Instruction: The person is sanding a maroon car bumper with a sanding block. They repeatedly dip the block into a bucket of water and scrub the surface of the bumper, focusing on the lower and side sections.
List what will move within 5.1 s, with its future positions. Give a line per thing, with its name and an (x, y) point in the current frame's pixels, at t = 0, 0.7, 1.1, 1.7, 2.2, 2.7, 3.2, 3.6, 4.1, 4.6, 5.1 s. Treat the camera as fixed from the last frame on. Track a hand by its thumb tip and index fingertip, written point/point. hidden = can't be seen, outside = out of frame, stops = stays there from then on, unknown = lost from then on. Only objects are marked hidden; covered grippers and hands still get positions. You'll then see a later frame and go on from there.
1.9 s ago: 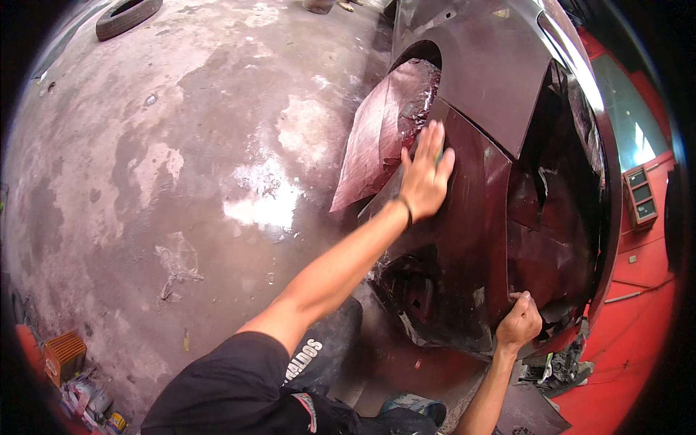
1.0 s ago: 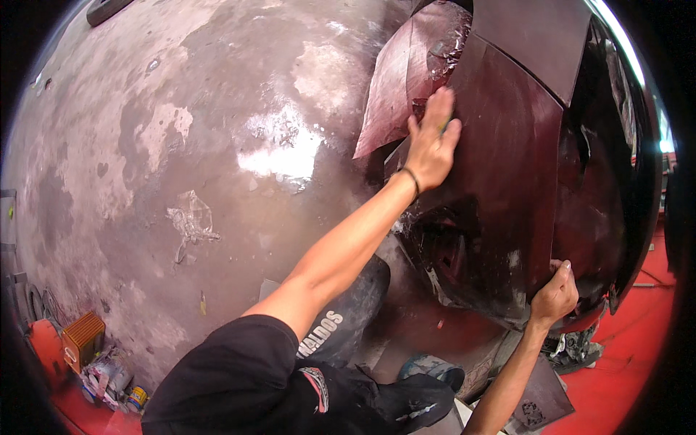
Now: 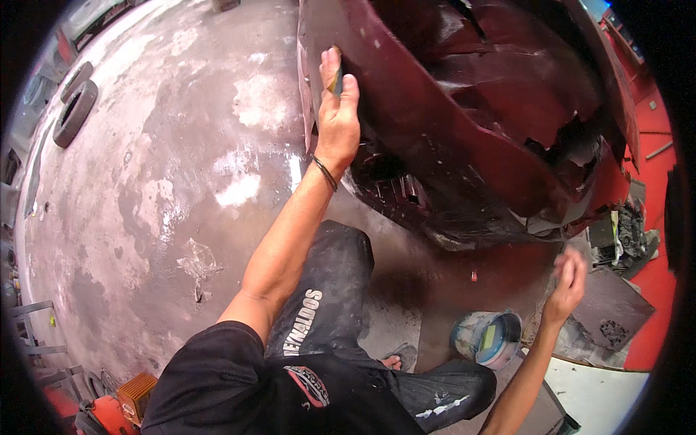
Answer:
sanding block wrapped in grey-green sandpaper: (337, 78) (356, 91) (367, 99) (387, 92) (371, 47) (324, 14) (317, 0) (325, 11) (328, 13) (329, 2) (342, 7)
left hand: (352, 81)/(333, 52) (343, 62)/(319, 43) (383, 95)/(345, 68) (408, 96)/(365, 60) (377, 42)/(346, 19) (340, 12)/outside (331, 1)/outside (338, 15)/(319, 4) (350, 29)/(326, 7) (346, 10)/outside (352, 1)/outside
right hand: (564, 262)/(562, 252) (476, 339)/(472, 345) (501, 260)/(509, 278) (496, 100)/(496, 94) (512, 115)/(508, 129) stops

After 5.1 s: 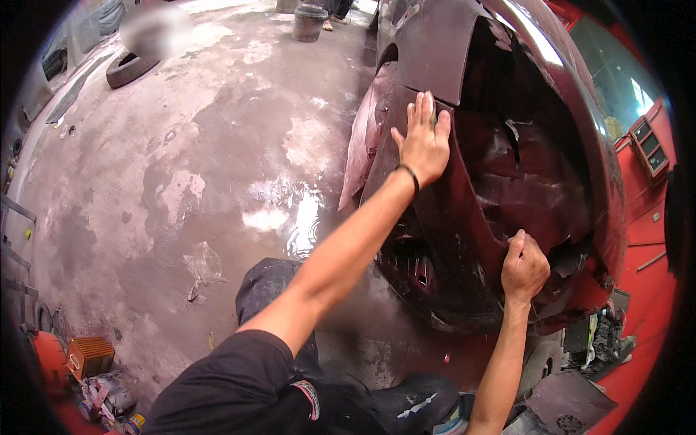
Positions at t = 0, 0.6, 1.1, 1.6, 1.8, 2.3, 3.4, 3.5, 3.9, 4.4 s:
sanding block wrapped in grey-green sandpaper: (434, 114) (459, 166) (463, 155) (455, 121) (462, 181) (447, 178) (405, 126) (428, 152) (412, 171) (396, 160)
left hand: (445, 116)/(425, 95) (466, 174)/(450, 135) (472, 168)/(454, 128) (469, 140)/(445, 106) (473, 188)/(452, 145) (460, 187)/(440, 147) (421, 138)/(403, 118) (439, 172)/(419, 141) (421, 189)/(403, 162) (404, 156)/(394, 140)

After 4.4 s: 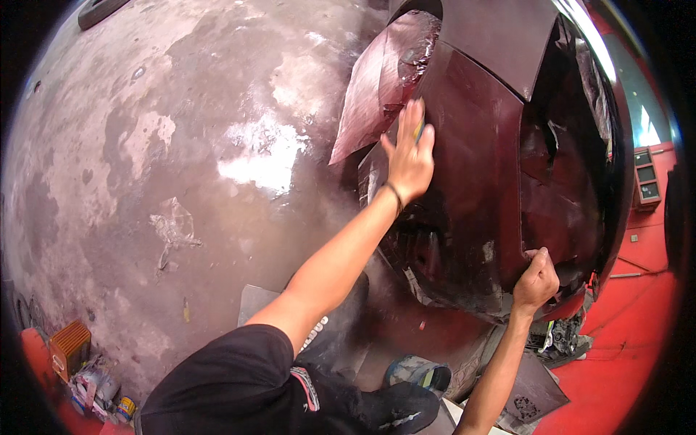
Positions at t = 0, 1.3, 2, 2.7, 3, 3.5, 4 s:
sanding block wrapped in grey-green sandpaper: (420, 125) (454, 73) (433, 118) (375, 151) (377, 155) hidden hidden
left hand: (433, 124)/(420, 100) (466, 84)/(450, 55) (442, 132)/(428, 101) (378, 160)/(367, 136) (385, 158)/(372, 147) (367, 161)/(362, 149) (364, 175)/(359, 161)

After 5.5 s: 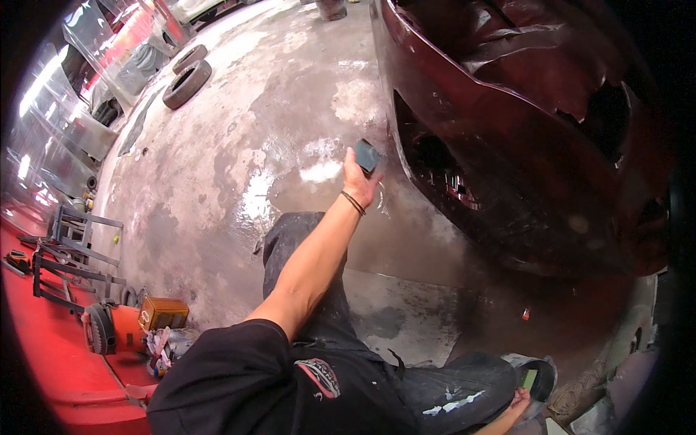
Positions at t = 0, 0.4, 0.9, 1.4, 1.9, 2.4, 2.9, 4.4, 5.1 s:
sanding block wrapped in grey-green sandpaper: (367, 156) (364, 100) (405, 64) (389, 111) (396, 138) (397, 148) (395, 137) (396, 146) (381, 55)
left hand: (347, 148)/(364, 146) (371, 97)/(364, 91) (415, 68)/(396, 54) (397, 119)/(386, 106) (400, 144)/(393, 133) (401, 154)/(396, 143) (400, 147)/(393, 133) (406, 162)/(397, 139) (383, 55)/(375, 48)
right hand: (530, 389)/(524, 392) (514, 129)/(531, 158) (412, 51)/(401, 19) (424, 55)/(412, 16) (432, 52)/(427, 11) (438, 47)/(433, 7) (434, 50)/(429, 12) (420, 60)/(406, 18) (415, 60)/(403, 17)

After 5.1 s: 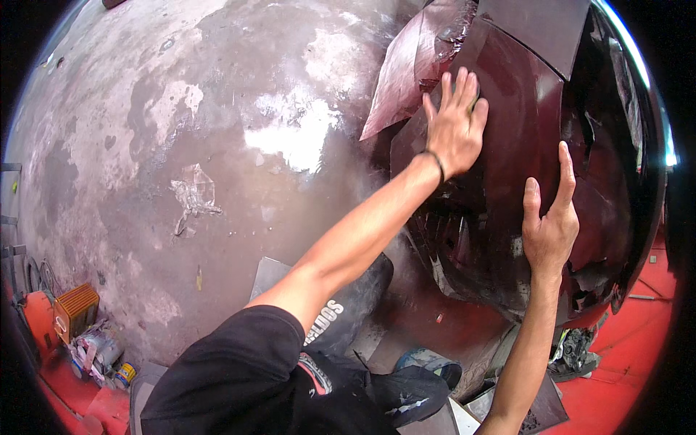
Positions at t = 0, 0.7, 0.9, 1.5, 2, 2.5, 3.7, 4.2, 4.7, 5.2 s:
sanding block wrapped in grey-green sandpaper: (474, 96) (526, 114) (516, 63) (529, 96) (496, 43) (498, 49) (492, 44) (494, 74) (413, 166) (392, 145)
left hand: (484, 106)/(467, 76) (532, 137)/(521, 90) (530, 66)/(511, 43) (538, 114)/(522, 74) (508, 55)/(491, 27) (513, 54)/(486, 30) (503, 48)/(485, 29) (505, 73)/(495, 54) (422, 164)/(412, 149) (395, 140)/(391, 133)

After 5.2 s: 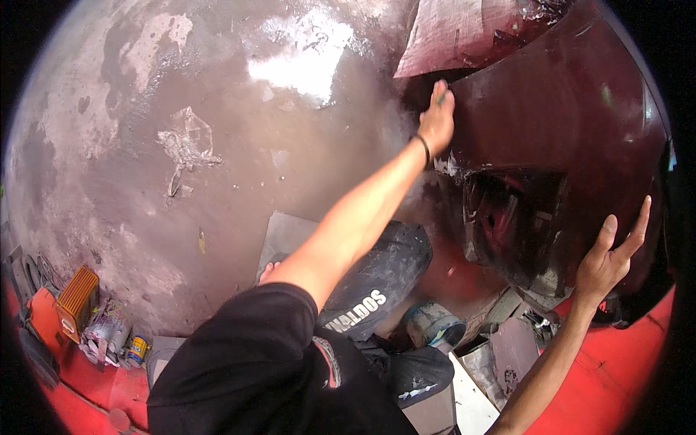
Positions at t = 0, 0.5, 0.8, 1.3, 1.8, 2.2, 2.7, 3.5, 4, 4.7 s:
sanding block wrapped in grey-green sandpaper: (443, 96) (438, 126) (445, 187) (453, 138) hidden hidden hidden hidden (460, 199) (458, 218)
left hand: (449, 93)/(440, 80) (445, 130)/(432, 115) (453, 185)/(439, 158) (470, 135)/(456, 109) (459, 168)/(446, 145) (449, 152)/(435, 120) (471, 168)/(455, 134) (484, 182)/(471, 149) (468, 197)/(448, 171) (462, 217)/(446, 197)
right hand: (617, 217)/(648, 199) (615, 221)/(646, 205) (610, 224)/(641, 208) (603, 230)/(635, 218) (576, 260)/(602, 240) (587, 248)/(598, 231) (600, 257)/(618, 242) (597, 255)/(614, 240) (596, 255)/(613, 240) (599, 261)/(616, 246)

